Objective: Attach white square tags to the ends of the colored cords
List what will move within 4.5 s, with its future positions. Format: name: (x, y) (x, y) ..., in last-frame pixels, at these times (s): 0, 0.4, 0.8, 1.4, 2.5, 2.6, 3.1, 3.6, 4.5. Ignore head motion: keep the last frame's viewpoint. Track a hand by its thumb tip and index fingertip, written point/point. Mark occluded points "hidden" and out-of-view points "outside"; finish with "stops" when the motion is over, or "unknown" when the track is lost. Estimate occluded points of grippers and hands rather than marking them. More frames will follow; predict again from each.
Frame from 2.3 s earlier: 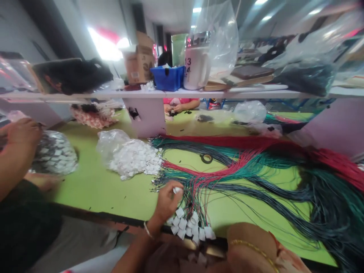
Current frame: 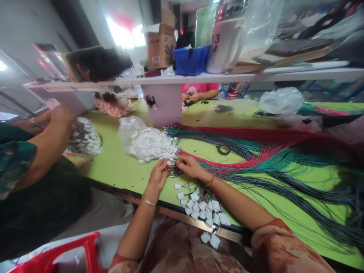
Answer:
white square tag: (168, 162) (175, 164) (177, 163) (175, 166) (181, 164) stops
left hand: (168, 162)/(168, 160) (175, 163)/(173, 162) (177, 162)/(175, 162) (177, 164)/(176, 164) (181, 163)/(180, 162) (180, 163)/(179, 162) (178, 162)/(177, 162) (177, 161)/(176, 161) (180, 161)/(179, 159)
right hand: (177, 165)/(179, 167) (180, 167)/(181, 169) (180, 166)/(182, 168) (187, 158)/(189, 160) (184, 154)/(185, 156) (180, 155)/(182, 157) (182, 164)/(180, 163) (183, 162)/(187, 166) (183, 163)/(186, 168)

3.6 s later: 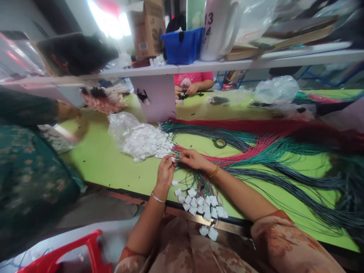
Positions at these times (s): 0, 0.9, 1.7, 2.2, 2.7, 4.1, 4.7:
right hand: (179, 159)/(183, 162) (179, 160)/(183, 164) (182, 161)/(183, 163) (180, 161)/(181, 163) (183, 151)/(184, 153) (183, 136)/(183, 137) (182, 161)/(184, 162)

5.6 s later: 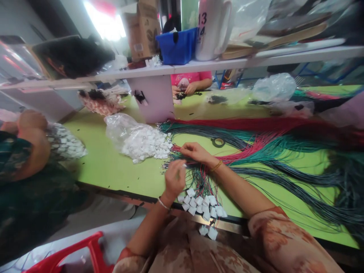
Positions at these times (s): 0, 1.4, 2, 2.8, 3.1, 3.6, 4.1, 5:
white square tag: (184, 165) (174, 182) stops
white square tag: hidden (154, 149) (168, 155) (172, 158) stops
left hand: (185, 170)/(188, 164) (155, 150)/(153, 147) (166, 154)/(165, 153) (172, 157)/(170, 156) stops
right hand: (180, 154)/(181, 157) (179, 160)/(181, 162) (175, 156)/(178, 159) (174, 161)/(177, 164) (182, 153)/(185, 156) (184, 153)/(186, 154) (175, 151)/(176, 153) (174, 159)/(177, 162)

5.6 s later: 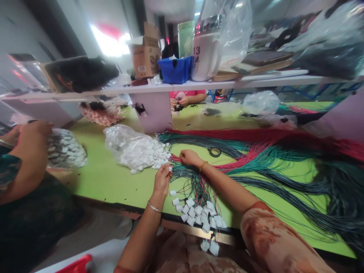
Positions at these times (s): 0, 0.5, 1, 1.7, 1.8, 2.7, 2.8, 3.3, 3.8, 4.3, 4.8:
white square tag: (170, 168) (170, 168) (169, 168) (172, 170) (172, 169) (173, 193) stops
left hand: (170, 166)/(169, 166) (169, 166)/(169, 166) (169, 167)/(168, 166) (172, 167)/(172, 166) (175, 171)/(176, 167) (157, 169)/(161, 168) (157, 169)/(160, 169) (167, 163)/(167, 163) (173, 164)/(171, 165) stops
right hand: (182, 157)/(182, 158) (175, 153)/(176, 155) (176, 168)/(177, 169) (176, 169)/(178, 171) (177, 165)/(179, 168) (178, 170)/(177, 172) (176, 169)/(176, 171) (175, 167)/(177, 170) (175, 168)/(179, 171) (175, 169)/(178, 172) (181, 163)/(182, 164)

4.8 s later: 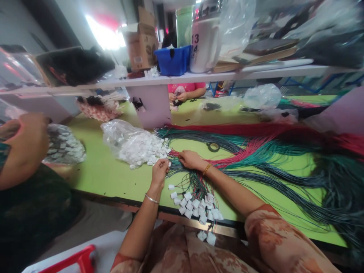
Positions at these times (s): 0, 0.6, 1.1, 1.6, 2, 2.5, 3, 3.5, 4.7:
right hand: (179, 158)/(181, 158) (182, 158)/(183, 159) (177, 154)/(179, 156) (176, 161)/(178, 165) (178, 165)/(179, 168) (175, 165)/(176, 167) (183, 149)/(182, 150) (170, 150)/(171, 152) (176, 164)/(178, 166)

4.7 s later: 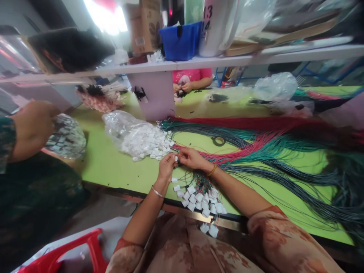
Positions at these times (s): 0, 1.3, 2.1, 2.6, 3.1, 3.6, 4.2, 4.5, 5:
white square tag: (176, 159) (175, 180) stops
white square tag: hidden (157, 154) (173, 155) stops
left hand: (176, 154)/(176, 155) (158, 154)/(157, 152) (174, 155)/(171, 153) (171, 157)/(169, 157) (171, 157)/(169, 157) (171, 157)/(170, 156) (171, 156)/(169, 155) (171, 156)/(170, 155) (173, 156)/(173, 153)
right hand: (180, 158)/(182, 160) (178, 157)/(178, 159) (177, 157)/(179, 159) (179, 153)/(181, 157) (183, 150)/(184, 151) (180, 145)/(183, 148) (178, 155)/(177, 155) (179, 157)/(178, 157) (178, 157)/(179, 159)

